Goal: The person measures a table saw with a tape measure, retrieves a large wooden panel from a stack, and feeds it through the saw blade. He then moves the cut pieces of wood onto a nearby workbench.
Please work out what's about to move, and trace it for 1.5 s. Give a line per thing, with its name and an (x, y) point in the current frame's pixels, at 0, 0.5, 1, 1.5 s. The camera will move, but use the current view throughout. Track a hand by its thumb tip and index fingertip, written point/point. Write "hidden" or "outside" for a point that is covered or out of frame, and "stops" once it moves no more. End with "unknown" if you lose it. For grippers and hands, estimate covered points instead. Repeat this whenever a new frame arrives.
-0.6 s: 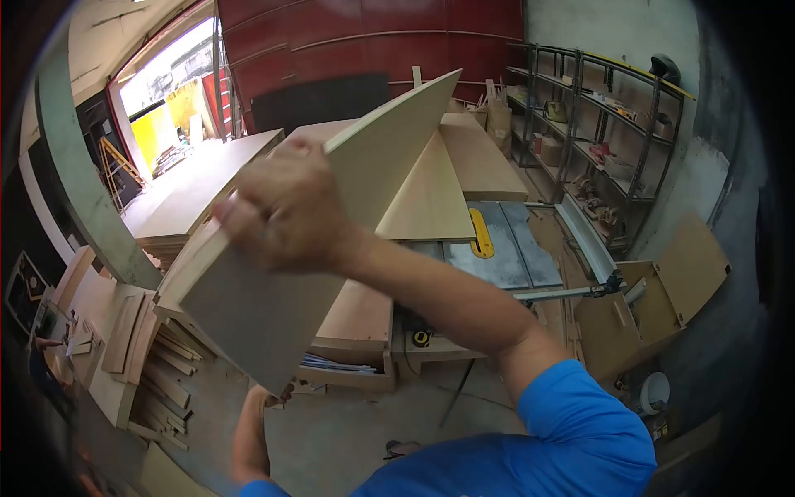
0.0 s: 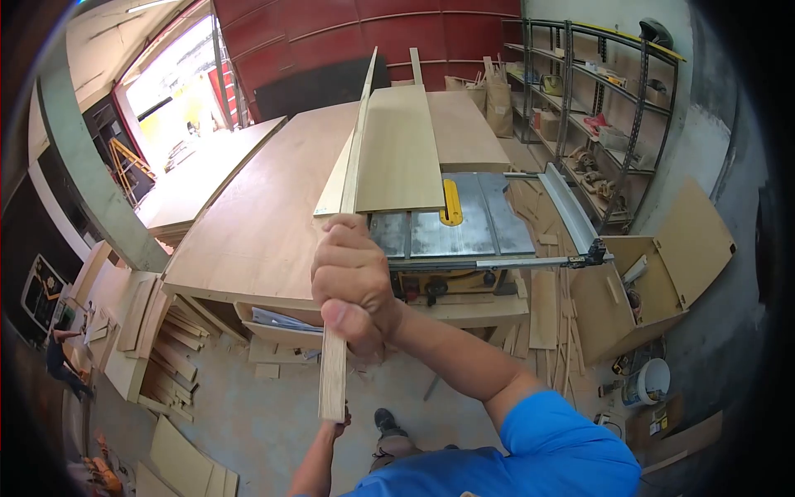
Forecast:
large pale plywood panel: (348, 217) (274, 257) (229, 287) (232, 270)
left hand: (341, 401)/(346, 403) (291, 411)/(292, 381) (209, 390)/(215, 383) (207, 386)/(221, 385)
right hand: (327, 318)/(340, 305) (290, 340)/(286, 283) (337, 373)/(344, 387) (307, 368)/(321, 383)

